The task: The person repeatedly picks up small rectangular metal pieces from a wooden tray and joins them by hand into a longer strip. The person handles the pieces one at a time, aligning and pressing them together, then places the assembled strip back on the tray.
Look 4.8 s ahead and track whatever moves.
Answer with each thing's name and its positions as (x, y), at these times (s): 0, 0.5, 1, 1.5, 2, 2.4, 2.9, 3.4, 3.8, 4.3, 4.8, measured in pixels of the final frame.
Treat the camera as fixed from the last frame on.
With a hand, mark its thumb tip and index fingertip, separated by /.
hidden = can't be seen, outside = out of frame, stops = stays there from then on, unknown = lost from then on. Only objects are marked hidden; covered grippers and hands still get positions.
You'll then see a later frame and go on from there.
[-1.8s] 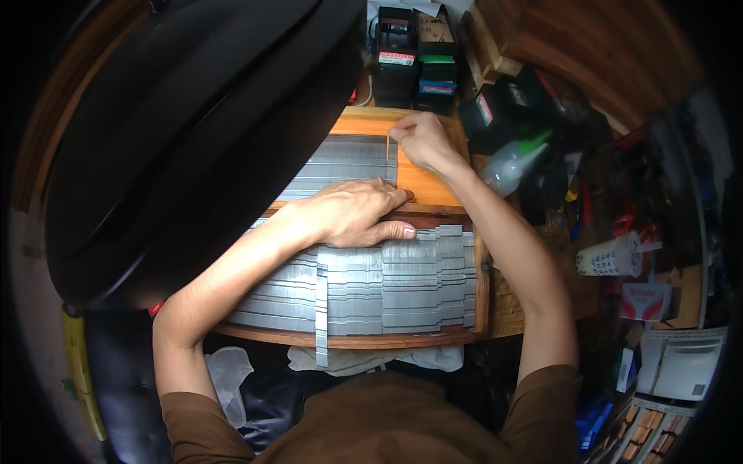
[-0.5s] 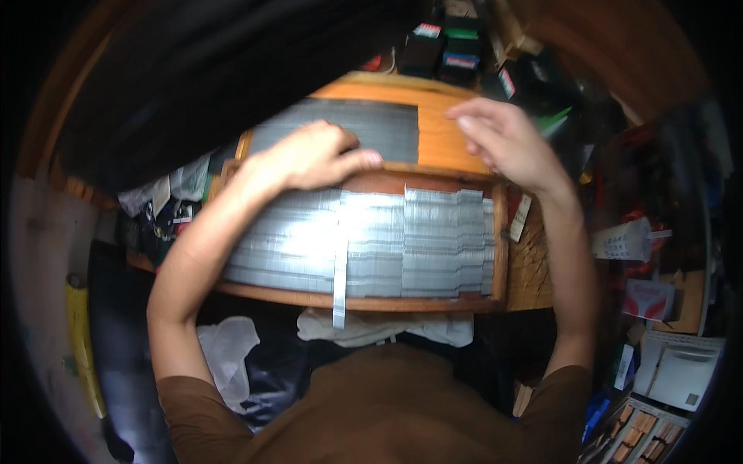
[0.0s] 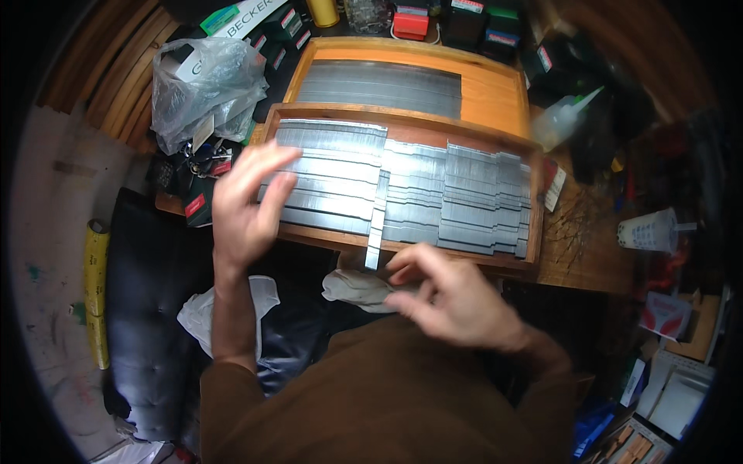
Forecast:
strip of thin metal needles: (377, 220) (391, 222) (381, 275) (403, 193) (422, 161) (421, 157) (411, 148) (379, 272) (398, 295) (414, 314) (428, 306)
second strip of thin metal needles: hidden hidden hidden hidden hidden (367, 162) (350, 175) (361, 287) (388, 302) hidden hidden
left hand: (288, 171)/(292, 153) (321, 267)/(326, 251) (375, 257)/(381, 244) (352, 216)/(344, 191) (389, 245)/(379, 215) (354, 198)/(344, 168) (359, 159)/(358, 129) (354, 270)/(357, 258) (384, 282)/(389, 272) (418, 296)/(420, 283) (441, 291)/(441, 288)
right hand: (397, 296)/(395, 261) (383, 295)/(374, 284) (391, 340)/(381, 331) (439, 231)/(446, 230) (450, 179)/(457, 177) (447, 174)/(452, 171) (452, 185)/(458, 183) (413, 302)/(423, 298) (421, 320)/(429, 317) (425, 361)/(426, 347) (410, 356)/(412, 343)

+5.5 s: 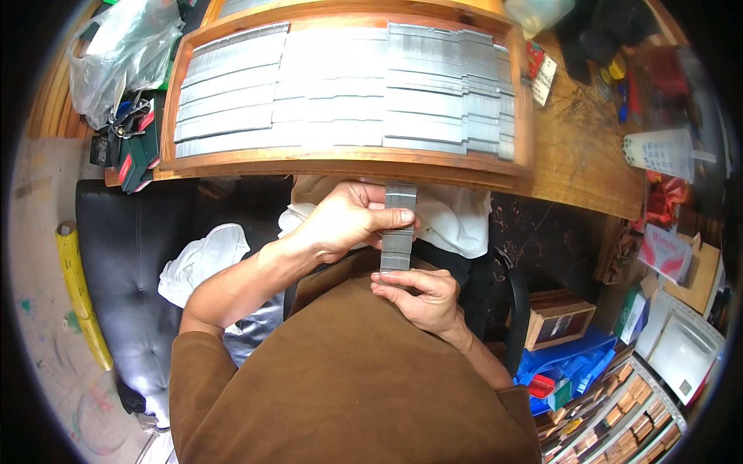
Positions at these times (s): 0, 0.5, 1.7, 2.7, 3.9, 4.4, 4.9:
strip of thin metal needles: (398, 230) (393, 248) (400, 271) (397, 270) (396, 222) (419, 265) (421, 260)
off-white wiping cloth: (424, 213) (424, 213) (424, 213) (424, 213) (391, 211) (377, 213) (371, 214)
left hand: (410, 213)/(412, 211) (409, 231)/(412, 224) (413, 250)/(419, 249) (408, 241)/(414, 237) (410, 223)/(419, 213) (437, 255)/(450, 243) (435, 257)/(442, 254)
right hand: (381, 288)/(380, 275) (460, 305)/(444, 273) (557, 215)/(498, 205) (522, 232)/(478, 229) (476, 218)/(482, 220) (426, 235)/(436, 220) (425, 223)/(429, 227)

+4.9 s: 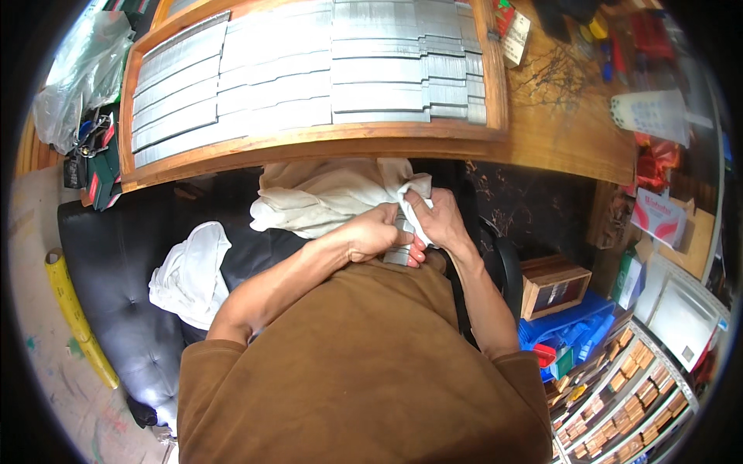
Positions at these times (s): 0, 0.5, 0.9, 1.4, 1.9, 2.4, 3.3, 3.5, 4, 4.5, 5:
strip of thin metal needles: (401, 239) (401, 234) (396, 247) (372, 225) (361, 222) (366, 220) (356, 240) (349, 232) (348, 217) stops
off-white wiping cloth: (339, 197) (337, 196) (335, 196) (376, 189) stops
left hand: (415, 235)/(423, 230) (415, 241)/(424, 233) (410, 235)/(419, 234) (388, 243)/(397, 229) (367, 209)/(389, 210) (366, 197)/(381, 196) (370, 212)/(377, 207) (362, 201)/(370, 199) (357, 190)/(365, 190) stops
right hand: (401, 199)/(407, 204) (397, 181)/(400, 179) (395, 203)/(393, 188) (440, 177)/(463, 156) (379, 310)/(381, 283) (358, 292)/(352, 278) (375, 197)/(371, 188) (361, 184)/(355, 177) (358, 177)/(354, 173) (364, 175)/(357, 175) (366, 175)/(359, 177)

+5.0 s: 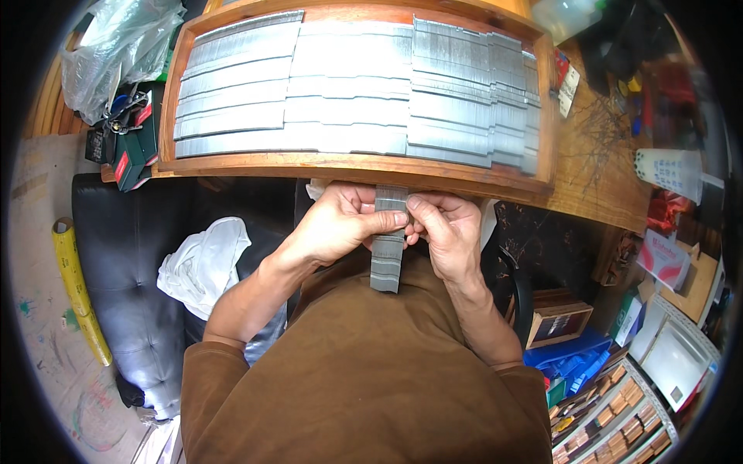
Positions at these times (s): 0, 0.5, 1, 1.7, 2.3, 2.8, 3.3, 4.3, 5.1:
right hand: (413, 201)/(405, 201) (413, 199)/(405, 201) (412, 197)/(404, 203) (453, 215)/(448, 218) (459, 226)/(452, 228) (420, 201)/(408, 199) (414, 201)/(405, 197) (408, 197)/(402, 199) (408, 196)/(400, 199)

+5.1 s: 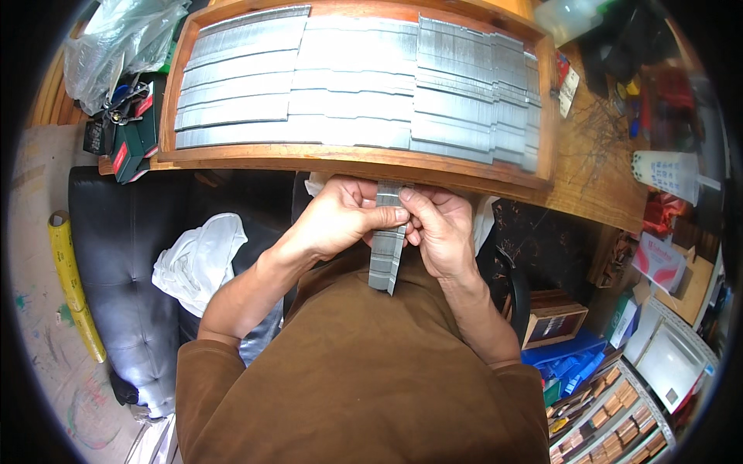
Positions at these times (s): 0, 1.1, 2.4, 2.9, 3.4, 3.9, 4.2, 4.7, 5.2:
right hand: (408, 192)/(400, 195) (602, 192)/(594, 199) (393, 304)/(397, 288) (379, 296)/(383, 282) (379, 295)/(382, 282) (437, 220)/(429, 213) (405, 192)/(396, 190) (401, 198)/(400, 192) (400, 192)/(397, 186)

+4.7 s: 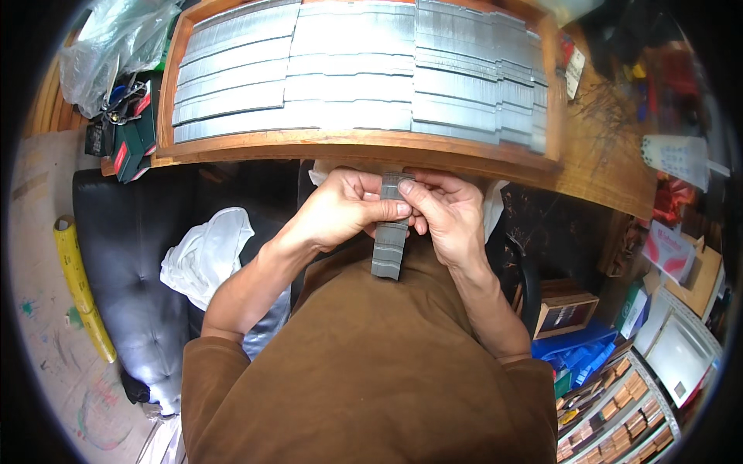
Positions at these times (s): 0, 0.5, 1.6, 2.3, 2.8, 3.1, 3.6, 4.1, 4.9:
right hand: (406, 185)/(405, 179) (405, 179)/(402, 173) (408, 180)/(404, 175) (413, 187)/(408, 188) (637, 174)/(628, 168) (488, 202)/(476, 205) (404, 185)/(399, 182) (406, 178)/(400, 175) (403, 182)/(401, 175)

